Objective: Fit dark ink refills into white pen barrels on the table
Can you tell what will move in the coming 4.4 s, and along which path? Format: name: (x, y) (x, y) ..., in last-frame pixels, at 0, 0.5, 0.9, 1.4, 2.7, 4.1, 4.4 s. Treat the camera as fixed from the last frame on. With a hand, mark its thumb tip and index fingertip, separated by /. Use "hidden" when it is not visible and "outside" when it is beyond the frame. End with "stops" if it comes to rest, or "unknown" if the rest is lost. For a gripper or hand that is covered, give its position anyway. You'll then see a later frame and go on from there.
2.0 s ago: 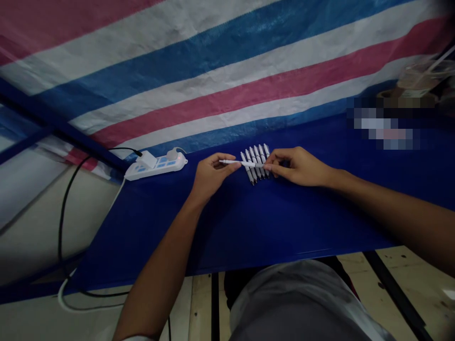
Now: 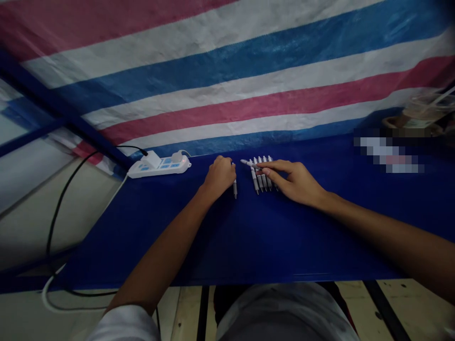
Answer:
white pen with grey grip: (235, 182) (238, 182) (236, 170) stops
white pen with grey grip: (255, 166) (256, 161) (264, 182) (265, 186) (257, 175) (239, 172) (243, 174)
left hand: (236, 166)/(235, 168) (245, 172)/(234, 156) (264, 185)/(259, 185) (264, 192)/(257, 199) (253, 179)/(257, 181) (244, 173)/(244, 172) (249, 174)/(249, 175)
right hand: (262, 171)/(252, 166) (268, 171)/(260, 165) (273, 176)/(271, 186) (272, 191)/(276, 196) (277, 177)/(268, 174) (283, 157)/(284, 163) (280, 160)/(282, 165)

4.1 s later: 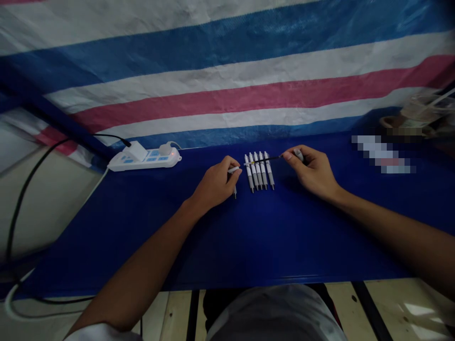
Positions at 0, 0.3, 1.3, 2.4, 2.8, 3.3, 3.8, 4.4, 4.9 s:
white pen with grey grip: (234, 170) (238, 172) (250, 180) (255, 182) (244, 176) (247, 178) (253, 179) (254, 180) (256, 182)
dark ink refill: (264, 160) (263, 164) (262, 181) (259, 176) (258, 174) (258, 177) hidden hidden hidden
left hand: (239, 170)/(239, 169) (244, 172)/(244, 172) (254, 182)/(253, 183) (259, 185)/(259, 185) (248, 179)/(250, 182) (249, 182)/(252, 184) (253, 183)/(255, 183) (252, 183)/(254, 185) (256, 185)/(258, 185)
right hand: (282, 154)/(283, 161) (279, 158)/(280, 163) (269, 184)/(262, 182) (268, 184)/(267, 182) (278, 170)/(278, 171) (271, 177)/(270, 175) (268, 181)/(268, 178) (267, 184)/(265, 181) (266, 178)/(269, 190)

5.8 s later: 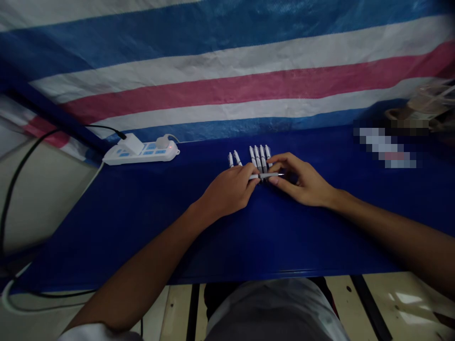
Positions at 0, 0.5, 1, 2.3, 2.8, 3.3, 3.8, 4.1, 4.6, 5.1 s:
white pen with grey grip: (257, 176) (259, 178) (257, 175) (236, 168) (237, 169) (242, 175) (240, 177) (238, 177) (232, 160) (232, 160)
white pen with grey grip: (237, 159) (237, 159) (237, 159) (237, 159) (249, 172) (251, 170) (255, 167) (261, 156) (261, 181) (259, 182)
left hand: (257, 179)/(257, 180) (259, 181)/(256, 179) (258, 177)/(256, 175) (234, 150)/(230, 138) (236, 151)/(235, 142) (240, 156)/(243, 157) (241, 157)/(249, 148) (236, 157)/(247, 142) (258, 183)/(252, 183) (259, 184)/(253, 189)
right hand: (270, 176)/(265, 170) (269, 174)/(276, 189) (269, 173)/(280, 190) (251, 191)/(241, 181) (250, 194)/(243, 181) (249, 196)/(245, 186) (256, 185)/(247, 177) (269, 169)/(256, 161) (268, 180)/(277, 200) (269, 180)/(261, 181)

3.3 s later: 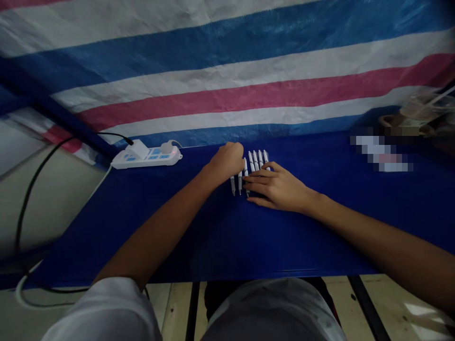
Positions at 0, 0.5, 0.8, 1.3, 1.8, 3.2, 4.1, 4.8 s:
white pen with grey grip: (240, 178) (238, 180) (236, 181) (228, 166) stops
white pen with grey grip: (246, 173) (249, 171) (255, 161) (256, 184) (254, 184) (239, 173) (234, 172) (234, 173)
left hand: (239, 160)/(242, 161) (240, 162)/(248, 153) (235, 161)/(245, 147) (254, 185)/(249, 186) (255, 187)/(251, 191) (242, 173)/(246, 178) (241, 173)/(239, 167) (242, 174)/(241, 172)
right hand: (247, 198)/(243, 189) (252, 187)/(244, 180) (264, 173)/(252, 165) (263, 183)/(272, 202) (264, 183)/(258, 184) (277, 164)/(278, 162) (273, 161)/(277, 166) (274, 158)/(280, 168)

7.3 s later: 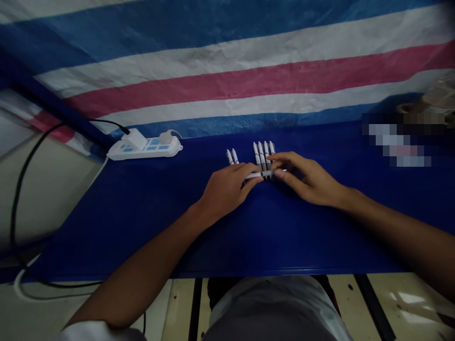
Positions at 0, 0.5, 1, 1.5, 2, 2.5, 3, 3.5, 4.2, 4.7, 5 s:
white pen with grey grip: (259, 174) (260, 176) (259, 172) (248, 163) (250, 170) (250, 170) (247, 170) (248, 170) (247, 161) stops
white pen with grey grip: (257, 159) (257, 159) (257, 159) (257, 159) (257, 159) (257, 159) (257, 159) (257, 161) (259, 170) (260, 179) (258, 176)
left hand: (260, 178)/(259, 176) (263, 180)/(263, 175) (260, 174)/(258, 169) (243, 150)/(232, 134) (246, 152)/(238, 135) (241, 172)/(241, 160) (244, 174)/(246, 161) (253, 180)/(253, 164) (257, 174)/(261, 165) (259, 182)/(260, 189) (260, 180)/(257, 180)
right hand: (275, 174)/(263, 161) (274, 174)/(263, 173) (274, 170)/(279, 185) (267, 185)/(270, 189) (263, 206)/(250, 188) (254, 194)/(247, 182) (256, 190)/(247, 177) (260, 181)/(252, 172) (280, 168)/(265, 166) (270, 185)/(270, 184) (272, 179)/(265, 172)

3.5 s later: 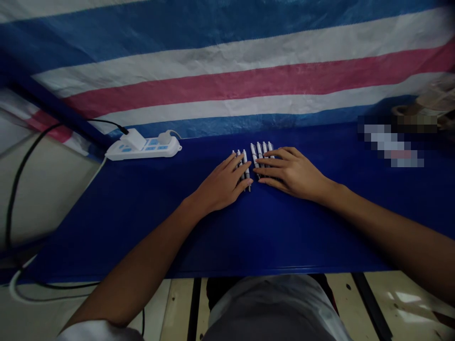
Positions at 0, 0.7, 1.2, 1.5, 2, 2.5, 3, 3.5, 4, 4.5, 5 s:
white pen with grey grip: (247, 170) (245, 160) stops
white pen with grey grip: (255, 161) (257, 169) (258, 178) (257, 175) (256, 176) (252, 172) (241, 166) (251, 172) (236, 162) (237, 161) (251, 172)
dark ink refill: hidden hidden hidden hidden hidden (255, 171) (253, 163) (261, 172) (265, 155) (265, 156) (263, 170)
left hand: (252, 180)/(251, 164) (256, 174)/(260, 165) (258, 181)/(258, 188) (259, 179)/(256, 180) (256, 179)/(250, 181) (250, 172)/(254, 175) (242, 166)/(246, 171) (253, 174)/(258, 173) (241, 163)/(239, 161) (242, 162)/(243, 160) (255, 174)/(261, 167)
right hand: (259, 181)/(251, 172) (278, 168)/(264, 166) (268, 185)/(269, 184) (270, 178)/(264, 172) (269, 178)/(260, 169) (272, 174)/(263, 171) (284, 148)/(284, 151) (267, 174)/(264, 175) (279, 153)/(281, 159) (279, 152)/(283, 160) (267, 169)/(271, 176)

